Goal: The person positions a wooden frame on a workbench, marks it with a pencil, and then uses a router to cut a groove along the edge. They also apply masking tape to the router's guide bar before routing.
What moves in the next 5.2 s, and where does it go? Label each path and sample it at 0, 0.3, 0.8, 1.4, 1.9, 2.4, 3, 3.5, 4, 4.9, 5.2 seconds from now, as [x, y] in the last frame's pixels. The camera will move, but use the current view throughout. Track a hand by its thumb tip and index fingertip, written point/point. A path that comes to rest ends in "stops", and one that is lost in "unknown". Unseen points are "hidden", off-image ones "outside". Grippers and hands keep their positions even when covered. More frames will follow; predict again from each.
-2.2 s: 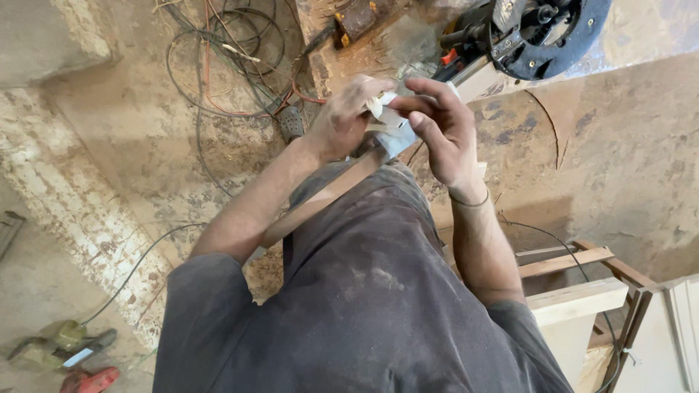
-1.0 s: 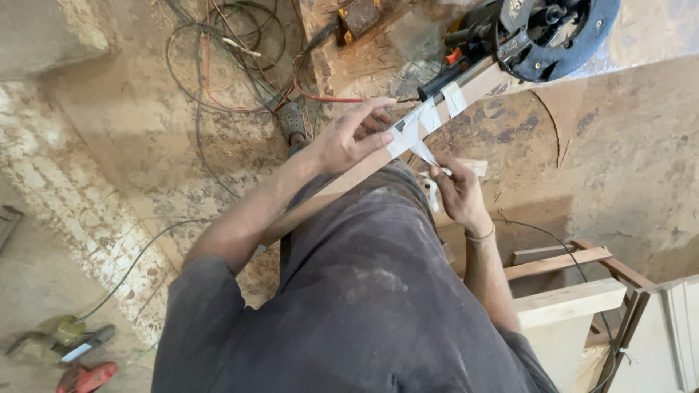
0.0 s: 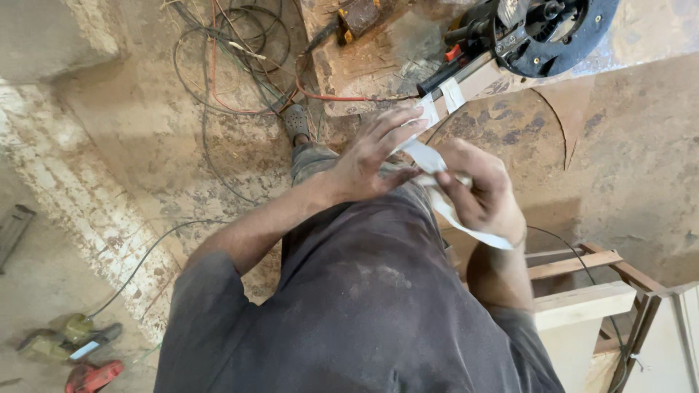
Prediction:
white masking tape: [442, 186] [383, 93] [380, 84] [372, 78] [379, 123] [383, 125] [429, 189] [387, 133] [377, 117] [379, 113] [374, 117]
long wooden strip: [395, 147] [475, 82] [377, 154] [369, 156] stops
left hand: [416, 174]/[419, 119] [383, 123]/[382, 79] [378, 90]/[373, 75] [372, 95]/[377, 65] [368, 122]/[380, 114] [398, 140]/[405, 121] [378, 132]/[391, 112] [387, 166]/[390, 108] [377, 116]/[384, 100] [380, 113]/[383, 102] [381, 117]/[384, 109]
right hand: [444, 176]/[441, 170] [378, 112]/[392, 93] [389, 112]/[394, 98] [383, 87]/[398, 76] [452, 121]/[458, 130] [383, 138]/[392, 107] [445, 191]/[438, 187] [392, 133]/[395, 130] [397, 132]/[400, 100] [413, 147]/[417, 134] [379, 141]/[381, 111]

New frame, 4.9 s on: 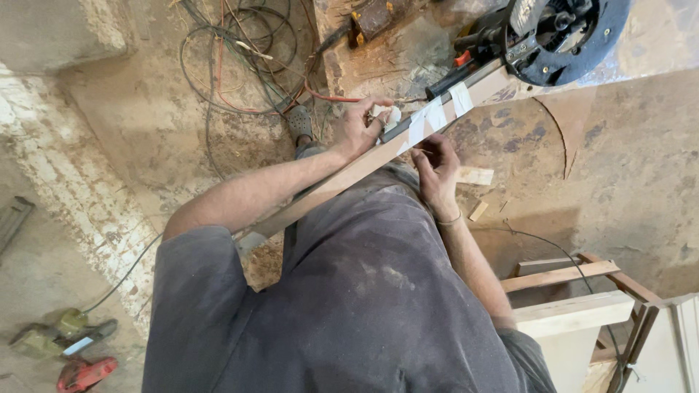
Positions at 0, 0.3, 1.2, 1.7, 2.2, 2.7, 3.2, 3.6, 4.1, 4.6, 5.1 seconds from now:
white masking tape: [387, 116] [382, 119] [420, 156] [534, 161] [426, 162] [405, 154] [396, 153] [397, 154] [405, 162] [404, 157] [403, 166]
long wooden strip: [374, 159] [374, 159] [372, 157] [368, 162] [385, 155] [369, 154] [357, 153] [359, 153] [360, 156] stops
left hand: [388, 116]/[391, 105] [388, 120]/[391, 112] [395, 114]/[410, 117] [402, 140]/[410, 113] [407, 152]/[406, 142] [390, 129]/[396, 114] [375, 127]/[383, 121] [378, 128]/[384, 123] stops
right hand: [419, 150]/[424, 137] [386, 143]/[389, 114] [433, 165]/[424, 160] [534, 164]/[542, 144] [415, 160]/[418, 155] [392, 150]/[390, 149] [389, 148]/[383, 150] [386, 149]/[385, 151] [396, 157]/[392, 158] [393, 152]/[389, 153] [399, 163]/[395, 165]

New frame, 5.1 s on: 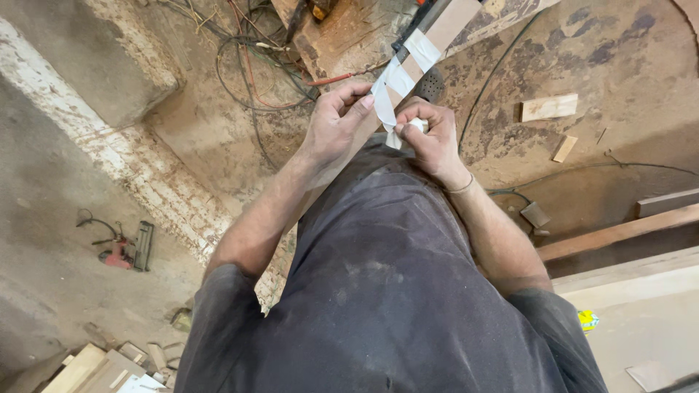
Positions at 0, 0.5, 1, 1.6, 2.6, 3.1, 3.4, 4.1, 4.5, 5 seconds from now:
white masking tape: [406, 130] [404, 124] [371, 78] [370, 59] [429, 64] [468, 92] [420, 57] [385, 41] [363, 29] [424, 89]
long wooden strip: [363, 133] [370, 128] [458, 16] [364, 135] [388, 125] [384, 122] [360, 136] [356, 132] [361, 128] [374, 124]
left hand: [370, 99]/[379, 90] [376, 99]/[381, 77] [381, 104]/[385, 80] [386, 70]/[379, 26] [412, 86]/[411, 79] [402, 81]/[413, 82] [385, 93]/[377, 40] [386, 52]/[378, 24] [354, 21]/[354, 21] [427, 81]/[432, 86]
right hand: [400, 129]/[397, 132] [395, 118]/[400, 122] [353, 79]/[376, 77] [338, 68]/[376, 43] [478, 47]/[483, 41] [452, 93]/[449, 84] [420, 75]/[416, 53] [396, 81]/[401, 52] [396, 79]/[402, 46] [423, 100]/[429, 82]

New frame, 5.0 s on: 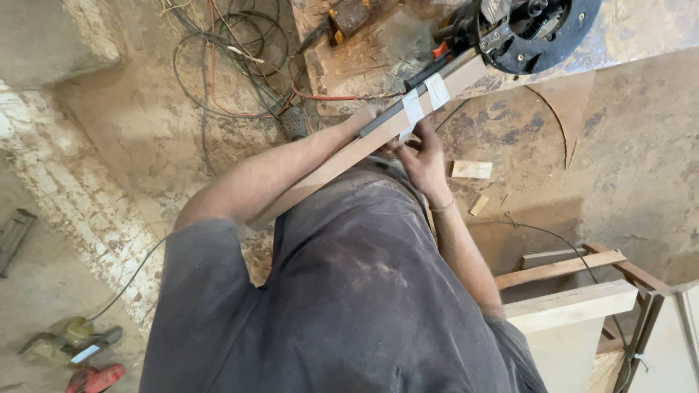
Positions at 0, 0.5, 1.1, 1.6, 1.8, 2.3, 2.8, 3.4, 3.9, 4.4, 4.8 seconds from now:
white masking tape: [406, 131] [441, 149] [371, 85] [386, 100] [393, 96] [428, 95] [453, 172] [391, 97] [413, 61] [410, 53] [416, 47]
left hand: [409, 125]/[410, 130] [378, 108]/[390, 111] [378, 111]/[382, 58] [387, 104]/[389, 113] [398, 103]/[394, 110] [404, 115]/[408, 128] [372, 113]/[395, 134] [392, 116]/[395, 118] [396, 86]/[422, 85] [409, 81]/[423, 52] [409, 79]/[413, 47]
right hand: [406, 139]/[413, 126] [450, 152]/[446, 144] [372, 86]/[387, 59] [470, 107]/[468, 111] [405, 131]/[412, 114] [389, 116]/[382, 118] [459, 161]/[443, 167] [353, 59]/[372, 71] [405, 12]/[398, 46] [418, 49]/[423, 57] [398, 51]/[426, 72]

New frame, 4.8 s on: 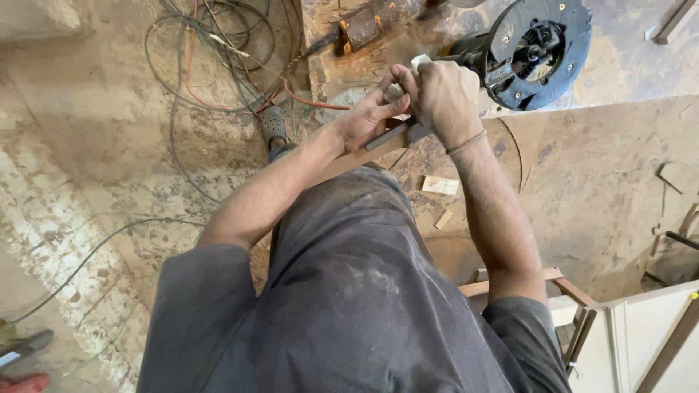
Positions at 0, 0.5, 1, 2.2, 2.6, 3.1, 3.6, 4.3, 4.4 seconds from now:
white masking tape: [415, 68] [390, 92] [384, 102] [491, 112] [407, 96] [395, 82] [346, 104] [281, 134] [275, 136]
long wooden strip: [360, 157] [354, 154] [354, 154] [358, 153] [352, 160] [356, 157] [357, 152] [218, 193] [208, 200]
left hand: [406, 96]/[410, 67] [393, 93]/[399, 98] [377, 126]/[382, 130] [389, 136]/[382, 145] [383, 148]/[389, 142] [381, 147]/[382, 141] [374, 147]/[361, 143] [271, 167]/[266, 152] [264, 169]/[258, 157]
right hand: [400, 69]/[422, 92] [459, 114]/[459, 117] [377, 149]/[409, 115] [464, 121]/[460, 106] [304, 96]/[311, 81] [312, 65]/[297, 50] [325, 55]/[297, 19] [281, 147]/[267, 124] [278, 154]/[263, 125]

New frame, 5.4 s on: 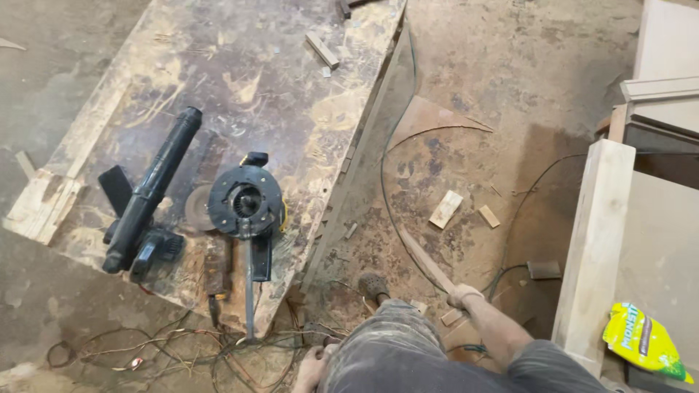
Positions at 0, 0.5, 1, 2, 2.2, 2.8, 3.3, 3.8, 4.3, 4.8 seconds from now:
long wooden strip: [439, 278] [454, 249] hidden hidden hidden hidden hidden hidden hidden hidden
short wooden block: [321, 50] [321, 50] [321, 50] [321, 50] [321, 50] [321, 50] [321, 50] [314, 57] [245, 138] [244, 200]
red power cord: [233, 342] [233, 342] [233, 342] [246, 321] [265, 309] [269, 330] [244, 356] [257, 350] [269, 345] [280, 340]
left hand: [333, 345]/[323, 342] [319, 322]/[313, 324] [315, 367]/[311, 373] [259, 324]/[246, 313] [283, 313]/[278, 303] [272, 344]/[270, 337] [271, 347]/[263, 348] [328, 348]/[322, 356] [289, 327]/[288, 334] [310, 369]/[308, 378]
right hand: [445, 300]/[451, 297] [442, 244]/[440, 253] [410, 70]/[413, 68] [248, 238]/[251, 237] [247, 238]/[254, 237] [265, 239]/[271, 241] [320, 102]/[330, 90] [303, 59]/[309, 51] [257, 140]/[240, 135] [257, 190]/[234, 184]

